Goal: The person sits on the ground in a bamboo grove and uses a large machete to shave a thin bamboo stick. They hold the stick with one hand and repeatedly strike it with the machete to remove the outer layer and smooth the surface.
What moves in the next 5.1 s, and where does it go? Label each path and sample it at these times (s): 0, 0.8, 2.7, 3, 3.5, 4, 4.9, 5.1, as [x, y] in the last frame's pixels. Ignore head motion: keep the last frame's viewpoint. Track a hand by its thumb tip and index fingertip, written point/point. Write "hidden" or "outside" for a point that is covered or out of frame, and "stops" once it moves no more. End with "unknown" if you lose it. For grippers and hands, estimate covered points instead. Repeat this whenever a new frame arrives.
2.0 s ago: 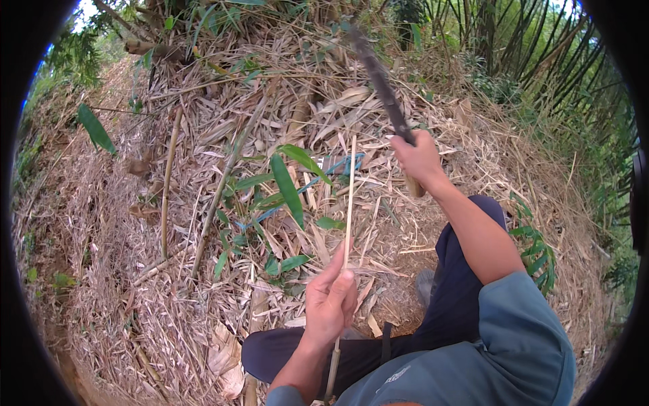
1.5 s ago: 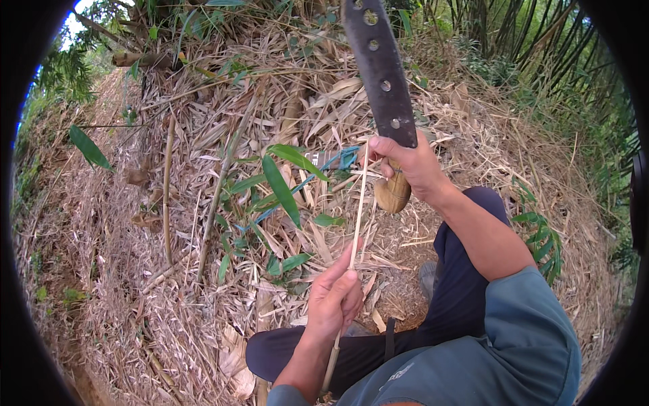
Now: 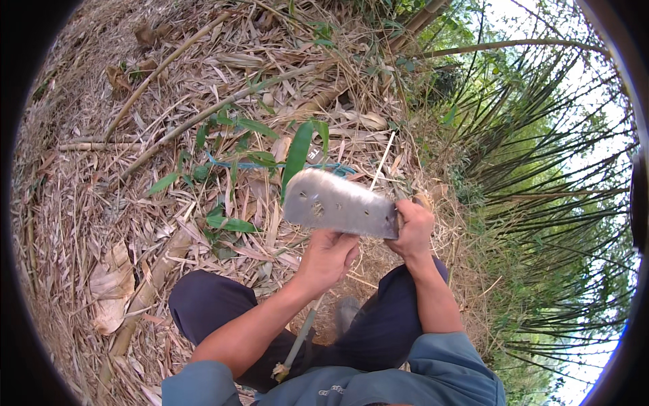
machete with perforated blade and wooden handle: [350, 208] [356, 184] [375, 160] [372, 164] [376, 175] [471, 186] [325, 277] [322, 297]
thin shaved bamboo stick: [346, 247] [329, 279] [316, 258] [302, 250] [289, 211] [319, 227] [343, 278] [344, 292]
left hand: [356, 233]/[364, 231] [350, 254]/[353, 236] [330, 229]/[340, 211] [313, 211]/[331, 201] [286, 188]/[295, 184] [332, 233]/[334, 229] [327, 292]/[325, 289] [334, 309]/[333, 304]
right hand: [381, 219]/[397, 214] [379, 203]/[389, 202] [385, 192]/[388, 198] [367, 204]/[370, 216] [361, 210]/[360, 222] [453, 190]/[444, 207] [357, 291]/[360, 285] [356, 303]/[360, 295]

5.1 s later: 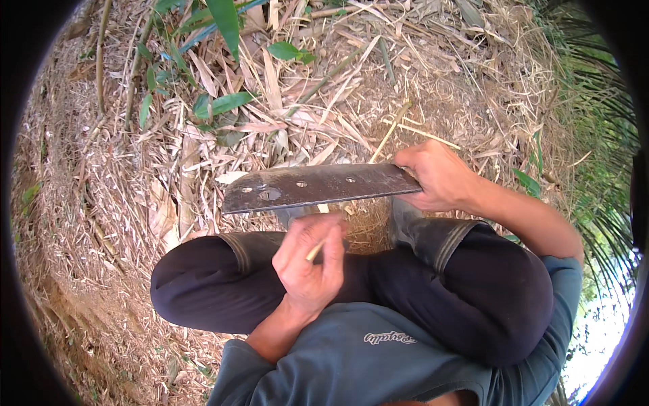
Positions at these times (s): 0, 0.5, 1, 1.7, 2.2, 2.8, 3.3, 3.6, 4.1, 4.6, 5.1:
machete with perforated blade and wooden handle: [340, 184] [361, 181] [353, 242] [373, 248] [393, 191] [378, 247] [383, 211] [387, 193] [375, 237] [380, 209] [392, 172]
thin shaved bamboo stick: [355, 191] [388, 194] [380, 200] [407, 204] [407, 205] [407, 199] [417, 194] [414, 215] [409, 218] [404, 229] [409, 230]
left hand: [334, 227]/[333, 217] [369, 250]/[381, 238] [349, 252]/[361, 244] [380, 262]/[393, 257] [393, 259]/[403, 252] [399, 257]/[401, 263] [409, 255]/[415, 264] [404, 266]/[412, 276] [389, 292]/[398, 305] [392, 295]/[397, 306] [383, 268]/[388, 249]
right hand: [397, 190]/[406, 174] [420, 216]/[432, 206] [415, 231]/[416, 213] [421, 235]/[420, 224] [423, 214]/[426, 205] [419, 235]/[422, 218] [421, 223]/[426, 206] [422, 213]/[428, 198] [420, 231]/[421, 215] [421, 216]/[421, 204] [421, 196]/[423, 190]

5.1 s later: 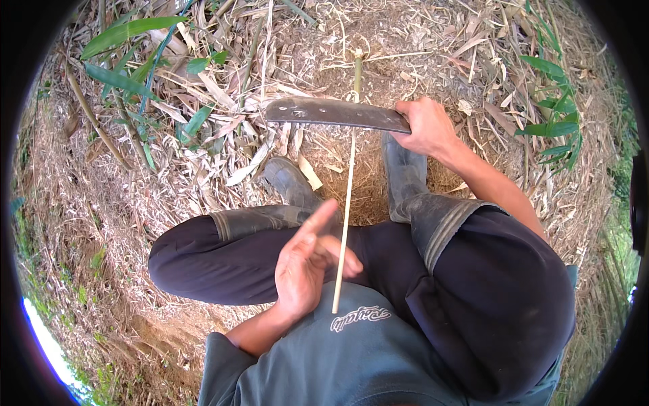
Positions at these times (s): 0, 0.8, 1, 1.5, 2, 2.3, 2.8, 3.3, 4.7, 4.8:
machete with perforated blade and wooden handle: [350, 115] [349, 121] [340, 184] [351, 110] [332, 135] [336, 132] [326, 126] [332, 95] [338, 160] [347, 134]
thin shaved bamboo stick: [351, 179] [337, 184] [344, 182] [341, 179] [335, 174] [336, 175] [311, 167] [297, 157] [340, 184] [341, 181]
left hand: [310, 234]/[336, 208] [344, 219]/[342, 204] [344, 221]/[347, 211] [347, 218]/[350, 209] [340, 215]/[338, 198] [340, 214]/[340, 199] [296, 217]/[297, 193] [274, 194]/[278, 173] [335, 246]/[332, 240] [337, 240]/[337, 234]
right hand: [396, 128]/[401, 120] [397, 144]/[402, 133] [399, 169]/[400, 154] [398, 134]/[399, 124] [386, 136]/[388, 125] [396, 132]/[401, 124] [388, 134]/[392, 129] [384, 113]/[388, 106] [394, 162]/[397, 151] [395, 154]/[401, 145]

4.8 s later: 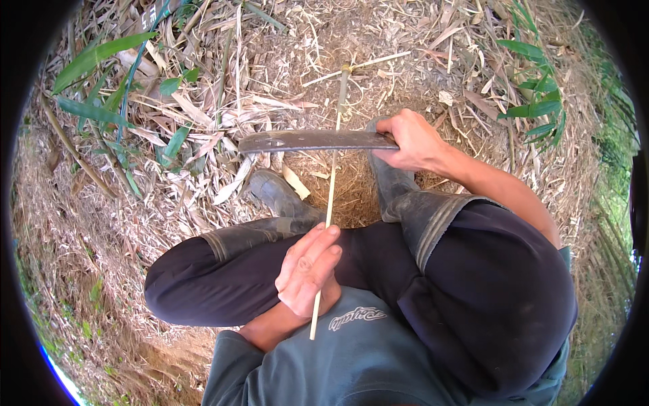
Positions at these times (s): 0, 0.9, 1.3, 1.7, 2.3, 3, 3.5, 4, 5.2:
machete with perforated blade and wooden handle: [330, 140] [334, 122] [335, 144] [355, 196] [373, 201] [362, 170] [349, 108] [334, 206] [347, 133]
thin shaved bamboo stick: [332, 193] [346, 198] [345, 196] [359, 199] [378, 196] [373, 199] [352, 192] [347, 193] [344, 195]
left hand: [335, 252]/[334, 248] [341, 249]/[350, 244] [347, 254]/[352, 250] [366, 260]/[368, 256] [383, 271]/[385, 270] [385, 277]/[388, 272] [361, 258]/[363, 252] [342, 260]/[347, 262] [342, 261]/[350, 264]
right hand: [381, 155]/[386, 145] [380, 137]/[385, 127] [390, 154]/[391, 142] [413, 169]/[408, 152] [420, 174]/[415, 157] [406, 160]/[406, 144] [389, 132]/[393, 127] [389, 175]/[388, 161] [392, 138]/[396, 129]

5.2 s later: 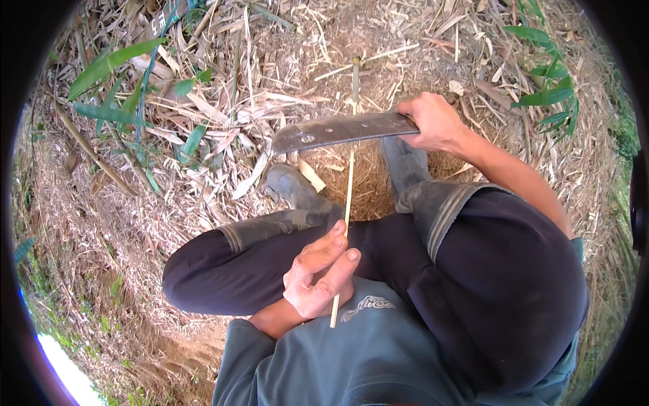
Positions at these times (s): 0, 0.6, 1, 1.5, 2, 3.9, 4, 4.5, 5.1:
machete with perforated blade and wooden handle: [357, 128] [328, 166] [323, 129] [330, 121] [330, 86] [332, 115] [328, 127] [398, 37] [419, 48]
thin shaved bamboo stick: [350, 186] [318, 182] [294, 172] [297, 174] [294, 169] [325, 178] [324, 177] [255, 142] [262, 36]
left hand: [350, 251]/[355, 253] [297, 248]/[292, 232] [262, 235]/[257, 215] [266, 235]/[259, 216] [260, 238]/[248, 223] [311, 245]/[298, 223] [307, 241]/[295, 221] [256, 137]/[251, 123] [280, 60]/[264, 51]
right hand: [401, 131]/[405, 122] [389, 149]/[387, 137] [378, 133]/[380, 128] [386, 118]/[387, 111] [379, 119]/[383, 119] [387, 120]/[392, 113] [384, 124]/[387, 114] [404, 71]/[414, 85] [428, 78]/[436, 93]

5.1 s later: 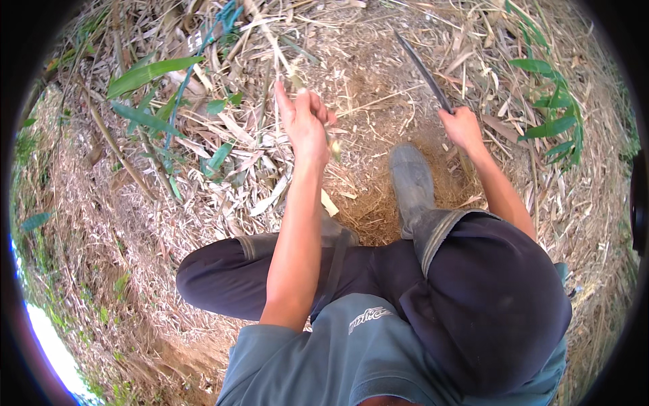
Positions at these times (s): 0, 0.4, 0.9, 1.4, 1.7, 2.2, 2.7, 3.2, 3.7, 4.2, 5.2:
machete with perforated blade and wooden handle: [431, 83] [329, 147] [324, 151] [328, 146] [324, 152] [318, 157] [337, 147] [331, 121] [328, 125] [328, 138] [347, 84]
thin shaved bamboo stick: [289, 69] [330, 97] [340, 108] [346, 105] [348, 110] [340, 114] [347, 114] [352, 110] [343, 113] [342, 114] [337, 122]
left hand: [304, 93]/[290, 82] [326, 139]/[338, 142] [334, 153]/[344, 161] [335, 153]/[347, 160] [337, 155]/[341, 160] [338, 157]/[344, 159] [346, 160]/[342, 163] [348, 149]/[343, 159] [335, 144]/[347, 155] [332, 145]/[348, 159] [334, 137]/[350, 145]
right hand: [439, 112]/[446, 126] [385, 158]/[387, 143] [378, 167]/[380, 155] [379, 166]/[386, 156] [376, 169]/[378, 159] [370, 167]/[374, 158] [371, 163]/[378, 160] [375, 155]/[386, 153] [375, 155]/[382, 151] [374, 161]/[380, 155] [370, 143]/[381, 153]

